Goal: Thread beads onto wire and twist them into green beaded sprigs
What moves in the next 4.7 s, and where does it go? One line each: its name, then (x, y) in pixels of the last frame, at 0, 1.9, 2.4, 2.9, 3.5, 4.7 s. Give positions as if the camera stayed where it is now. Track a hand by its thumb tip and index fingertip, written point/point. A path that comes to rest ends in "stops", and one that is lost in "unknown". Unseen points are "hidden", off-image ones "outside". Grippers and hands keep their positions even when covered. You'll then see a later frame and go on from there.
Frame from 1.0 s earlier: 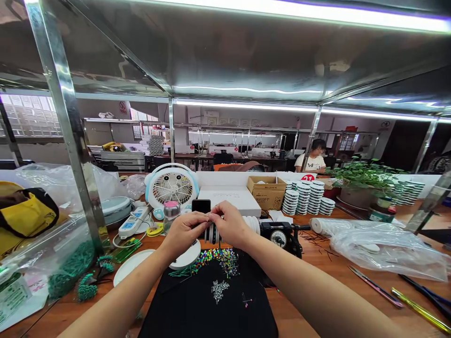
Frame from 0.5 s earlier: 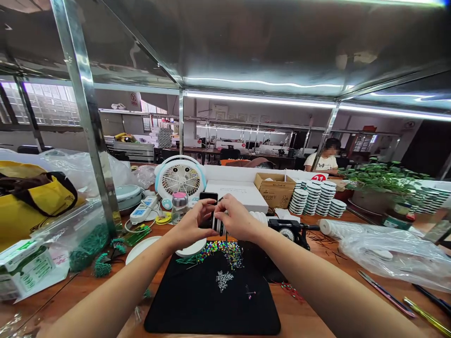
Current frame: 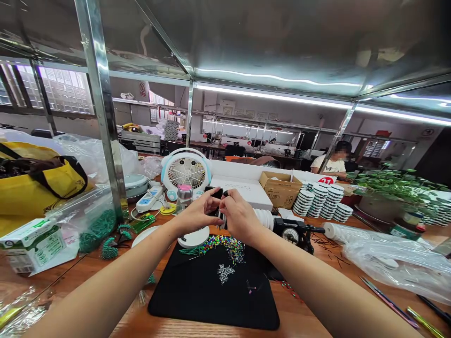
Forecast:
black crank handle of the winding machine: (317, 230) (304, 228) (314, 248) (323, 266) stops
right hand: (225, 209)/(222, 210) (316, 243)/(304, 224) (325, 263)/(311, 252) (381, 319)/(368, 323) outside outside

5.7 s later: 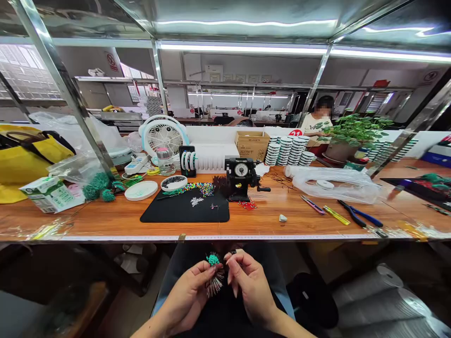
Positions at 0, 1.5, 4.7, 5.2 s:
bunch of green beaded wire sprigs: (214, 262) (206, 267) hidden hidden
right hand: (230, 260)/(226, 268) (215, 261)/(215, 272) unknown

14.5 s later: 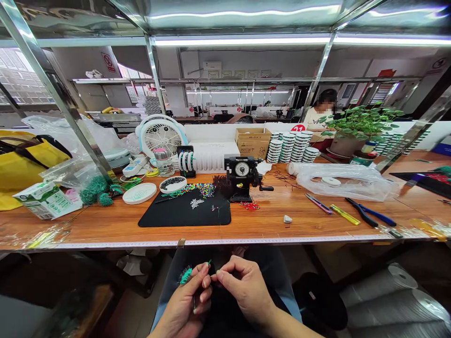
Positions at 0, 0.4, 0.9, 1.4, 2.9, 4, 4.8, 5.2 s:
bunch of green beaded wire sprigs: (186, 277) (190, 278) (191, 274) (208, 276) (200, 272) (208, 269) (203, 267) (196, 266)
left hand: (208, 267)/(206, 271) (214, 269)/(213, 273) (212, 267)/(214, 280) (222, 280)/(222, 284) (213, 272)/(210, 281) (219, 278)/(220, 281) (213, 272)/(211, 281) (207, 268)/(201, 284)
right hand: (219, 272)/(218, 280) (216, 266)/(213, 276) (219, 277)/(220, 285) (217, 271)/(215, 280) (215, 277)/(214, 281) (216, 269)/(215, 281) (216, 269)/(217, 281) (221, 283)/(216, 296)

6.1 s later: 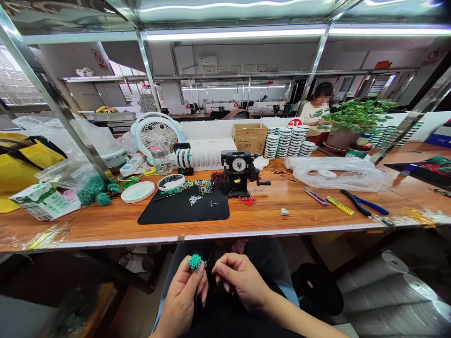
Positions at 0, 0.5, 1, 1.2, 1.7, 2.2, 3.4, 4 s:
bunch of green beaded wire sprigs: (195, 262) (199, 265) (205, 267) (202, 262) (194, 261) (194, 261) (166, 255) (204, 262)
left hand: (203, 263)/(202, 278) (208, 264)/(204, 275) (215, 270)/(217, 272) (212, 267)/(212, 273) (203, 262)/(200, 283) (203, 263)/(199, 282) (187, 251)/(187, 249) (211, 265)/(211, 271)
right hand: (216, 265)/(216, 277) (211, 278)/(209, 281) (213, 261)/(212, 268) (214, 261)/(214, 268) (214, 279)/(213, 288) (213, 281)/(210, 290) (215, 283)/(220, 292) (215, 258)/(214, 265)

